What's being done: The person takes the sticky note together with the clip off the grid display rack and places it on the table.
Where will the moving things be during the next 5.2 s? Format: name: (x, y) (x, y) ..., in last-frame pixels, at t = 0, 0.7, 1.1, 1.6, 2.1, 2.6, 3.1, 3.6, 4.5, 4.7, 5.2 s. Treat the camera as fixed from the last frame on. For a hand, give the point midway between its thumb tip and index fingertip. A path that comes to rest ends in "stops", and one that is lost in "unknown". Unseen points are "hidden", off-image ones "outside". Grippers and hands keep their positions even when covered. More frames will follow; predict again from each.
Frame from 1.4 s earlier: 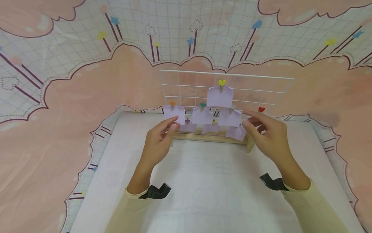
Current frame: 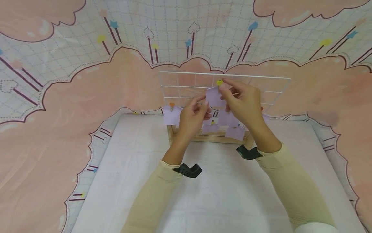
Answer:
purple sticky note: (215, 98) (214, 97) (213, 97) (214, 97) (215, 99) (215, 100) (211, 105) (202, 110) (177, 129) (172, 134) (163, 142)
yellow heart clip: (220, 84) hidden hidden hidden hidden (221, 88) (226, 93) (235, 97) (244, 126) (248, 134) (253, 142)
left hand: (204, 99) (207, 101) (206, 101) (206, 100) (205, 100) (203, 101) (198, 106) (189, 113) (165, 132) (160, 136) (151, 145)
right hand: (216, 82) (213, 84) (213, 85) (213, 84) (214, 82) (215, 82) (223, 85) (233, 90) (244, 126) (246, 133) (253, 144)

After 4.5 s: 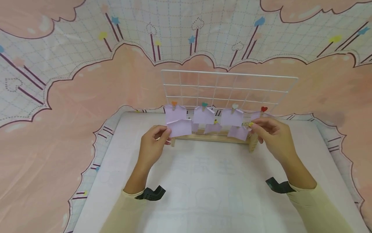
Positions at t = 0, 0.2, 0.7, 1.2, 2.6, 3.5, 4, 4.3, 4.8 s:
purple sticky note: (180, 128) (175, 133) (166, 140) (160, 147) (161, 153) (159, 158) (160, 160) stops
yellow heart clip: (248, 125) (252, 133) (257, 141) (259, 151) (260, 158) (259, 161) (258, 165) stops
left hand: (168, 131) (163, 135) (153, 143) (148, 150) (149, 156) (148, 160) stops
right hand: (248, 124) (251, 131) (257, 143) (258, 150) (259, 161) (258, 164) (257, 167) stops

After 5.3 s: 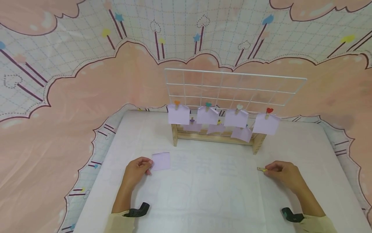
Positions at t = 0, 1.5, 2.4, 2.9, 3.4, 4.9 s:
left hand: (148, 162) (161, 134) (165, 122) (167, 121) stops
right hand: (260, 171) (234, 148) (198, 125) (184, 115) (173, 107) (170, 105)

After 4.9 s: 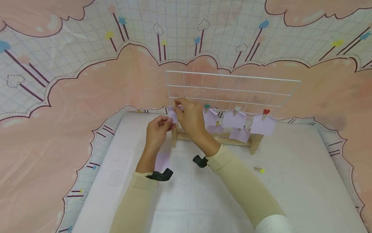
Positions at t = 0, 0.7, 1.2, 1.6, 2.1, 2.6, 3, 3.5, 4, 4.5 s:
purple sticky note: (173, 115) (173, 115) (174, 115) (174, 115) (175, 116) (175, 119) (172, 123) (161, 133) (159, 145) (159, 157)
orange heart clip: (176, 105) (176, 106) (177, 106) (178, 107) (178, 107) (186, 114) (192, 119) (209, 131) (227, 143) (246, 153)
left hand: (168, 120) (168, 120) (168, 119) (168, 119) (167, 121) (164, 124) (160, 128) (151, 138) (147, 149) (147, 161)
right hand: (170, 104) (169, 106) (170, 105) (170, 105) (172, 105) (181, 113) (188, 119) (206, 132) (225, 145) (244, 154)

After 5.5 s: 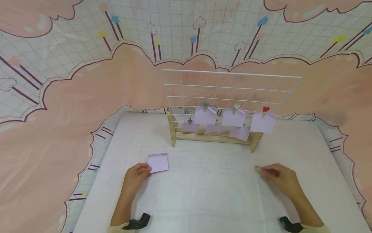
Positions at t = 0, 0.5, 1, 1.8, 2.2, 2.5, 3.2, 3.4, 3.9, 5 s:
left hand: (147, 167) (147, 168) (148, 169) (147, 170) (147, 170) (149, 168) (169, 144) (175, 137) (185, 127) (194, 122)
right hand: (259, 172) (258, 175) (258, 175) (256, 176) (258, 175) (258, 170) (237, 149) (230, 144) (216, 128) (200, 104)

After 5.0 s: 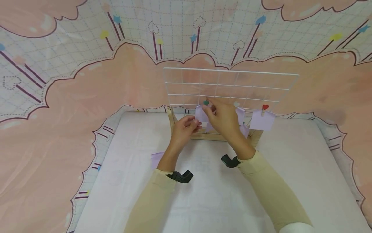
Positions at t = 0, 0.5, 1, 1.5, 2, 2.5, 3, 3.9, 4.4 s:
purple sticky note: (202, 115) (202, 114) (202, 114) (202, 114) (202, 115) (200, 118) (198, 120) (194, 129) (184, 133)
teal heart clip: (206, 104) (206, 103) (206, 103) (206, 103) (206, 103) (206, 104) (207, 105) (211, 116) (218, 124)
left hand: (194, 120) (196, 120) (196, 120) (196, 121) (195, 121) (191, 124) (188, 127) (183, 133) (175, 141)
right hand: (200, 102) (201, 100) (202, 102) (201, 102) (202, 102) (202, 102) (204, 100) (210, 113) (217, 126)

